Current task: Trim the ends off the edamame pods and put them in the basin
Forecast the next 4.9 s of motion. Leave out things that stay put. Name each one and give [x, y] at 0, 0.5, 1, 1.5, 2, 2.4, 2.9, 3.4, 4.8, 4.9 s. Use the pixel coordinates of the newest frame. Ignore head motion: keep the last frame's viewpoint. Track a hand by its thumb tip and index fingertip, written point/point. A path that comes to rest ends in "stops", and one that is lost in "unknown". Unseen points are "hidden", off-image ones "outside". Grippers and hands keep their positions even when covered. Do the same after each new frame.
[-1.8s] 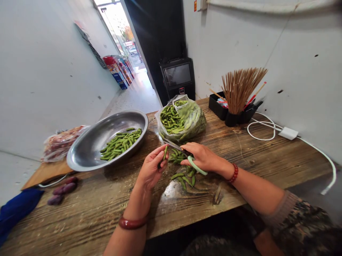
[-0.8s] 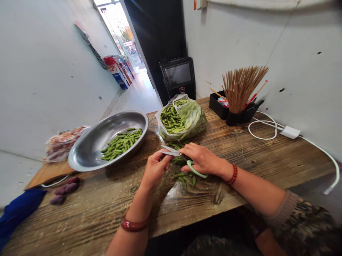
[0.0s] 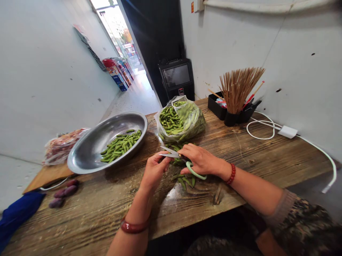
scissors with pale green handles: [183, 158] [184, 157] [183, 154] [183, 154] [184, 156] [185, 150] [185, 152] [184, 152] [183, 159] [184, 159]
handful of green edamame pods: [162, 159] [162, 158] [161, 152] [164, 155] [162, 155] [156, 157] [169, 160] [159, 157] [160, 159] [160, 159]
left hand: [172, 157]/[173, 154] [173, 157]/[174, 156] [162, 152]/[161, 151] [168, 153]/[167, 155] [167, 153]/[164, 155] [158, 150]/[157, 153] [171, 164]/[175, 161] [168, 155]/[167, 155] [173, 159]/[171, 157] [173, 159]/[171, 158]
right hand: [181, 175]/[179, 158] [181, 171]/[180, 159] [181, 171]/[180, 155] [180, 174]/[179, 156] [180, 171]/[180, 158] [181, 163]/[183, 154] [182, 164]/[182, 154] [182, 165]/[181, 155] [182, 173]/[180, 161] [182, 173]/[181, 162]

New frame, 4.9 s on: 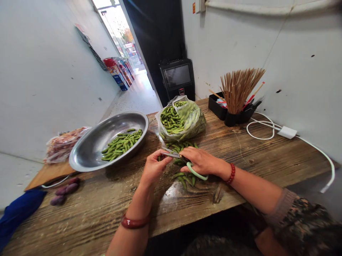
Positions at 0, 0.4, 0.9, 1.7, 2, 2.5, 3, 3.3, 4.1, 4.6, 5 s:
scissors with pale green handles: [184, 158] [183, 159] [183, 158] [185, 151] [184, 153] [183, 156] [183, 156] [183, 156] [186, 148] [185, 151] [184, 152]
left hand: [173, 158]/[171, 157] [173, 158]/[171, 156] [176, 158]/[173, 157] [171, 155]/[166, 155] [165, 152]/[161, 153] [170, 155]/[169, 152] [172, 155]/[171, 154] [172, 156]/[171, 155] [165, 151]/[163, 155] [182, 176]/[184, 175] [177, 170]/[177, 170]
right hand: [182, 172]/[181, 161] [181, 174]/[181, 161] [182, 173]/[182, 162] [182, 164]/[184, 157] [182, 167]/[183, 158] [181, 173]/[181, 159] [181, 174]/[180, 158] [181, 171]/[181, 159] [183, 161]/[183, 152] stops

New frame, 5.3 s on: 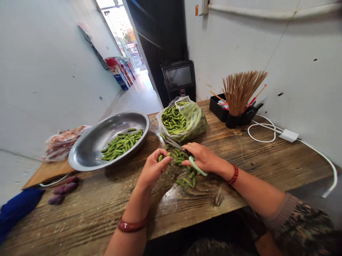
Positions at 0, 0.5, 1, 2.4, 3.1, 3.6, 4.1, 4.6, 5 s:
left hand: [172, 157]/[169, 157] [173, 156]/[172, 155] [174, 157]/[173, 156] [164, 151]/[160, 151] [170, 153]/[166, 156] [159, 149]/[159, 150] [179, 160]/[180, 157] [177, 161]/[177, 162] [174, 158]/[172, 158]
right hand: [183, 165]/[182, 154] [182, 175]/[179, 159] [181, 176]/[179, 159] [182, 170]/[182, 156] [181, 172]/[182, 159] [183, 164]/[186, 156] stops

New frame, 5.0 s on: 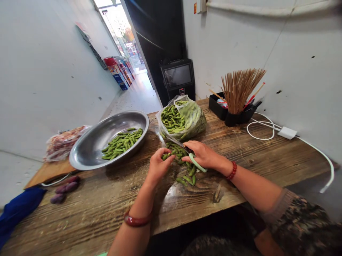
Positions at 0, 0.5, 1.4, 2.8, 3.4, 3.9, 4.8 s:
scissors with pale green handles: [186, 148] [184, 153] [184, 155] [184, 152] [184, 155] [185, 149] [185, 152]
handful of green edamame pods: [166, 156] [163, 155] [165, 155] [164, 153] [159, 154] stops
left hand: [174, 156]/[172, 156] [172, 152]/[172, 152] [174, 153]/[174, 154] [171, 151]/[167, 152] [165, 149]/[162, 149] [168, 151]/[166, 151] [170, 151]/[169, 150]
right hand: [183, 160]/[183, 152] [182, 170]/[180, 154] [182, 169]/[181, 157] [180, 165]/[182, 154] [182, 167]/[182, 158] [183, 161]/[183, 152] [182, 168]/[181, 154]

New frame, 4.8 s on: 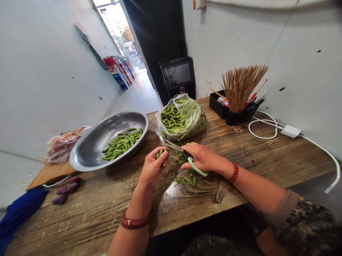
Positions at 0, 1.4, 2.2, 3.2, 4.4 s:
left hand: [170, 152]/[169, 150] [169, 153]/[167, 152] [172, 154]/[169, 154] [166, 151]/[165, 152] [188, 178]/[186, 174]
right hand: [182, 169]/[181, 154] [182, 166]/[184, 157] [182, 173]/[181, 157] [182, 165]/[185, 156] [184, 160]/[184, 151]

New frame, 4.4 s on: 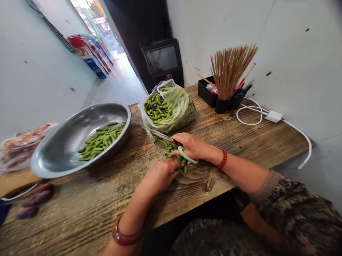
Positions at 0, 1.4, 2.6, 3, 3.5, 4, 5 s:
scissors with pale green handles: [175, 142] [172, 151] [173, 145] [172, 149] [172, 151] [172, 151] [175, 141]
handful of green edamame pods: hidden [147, 153] [144, 152] [142, 154] [145, 155] [145, 157] [115, 141]
left hand: [178, 172]/[175, 169] [160, 151]/[159, 149] [155, 150]/[152, 149] [152, 148]/[153, 144] [158, 150]/[157, 148] [156, 151]/[156, 150] [121, 129]/[122, 134]
right hand: [173, 154]/[172, 144] [171, 167]/[171, 154] [171, 157]/[173, 149] [171, 167]/[168, 150] [171, 169]/[168, 152] [171, 165]/[170, 153] [172, 154]/[172, 146]

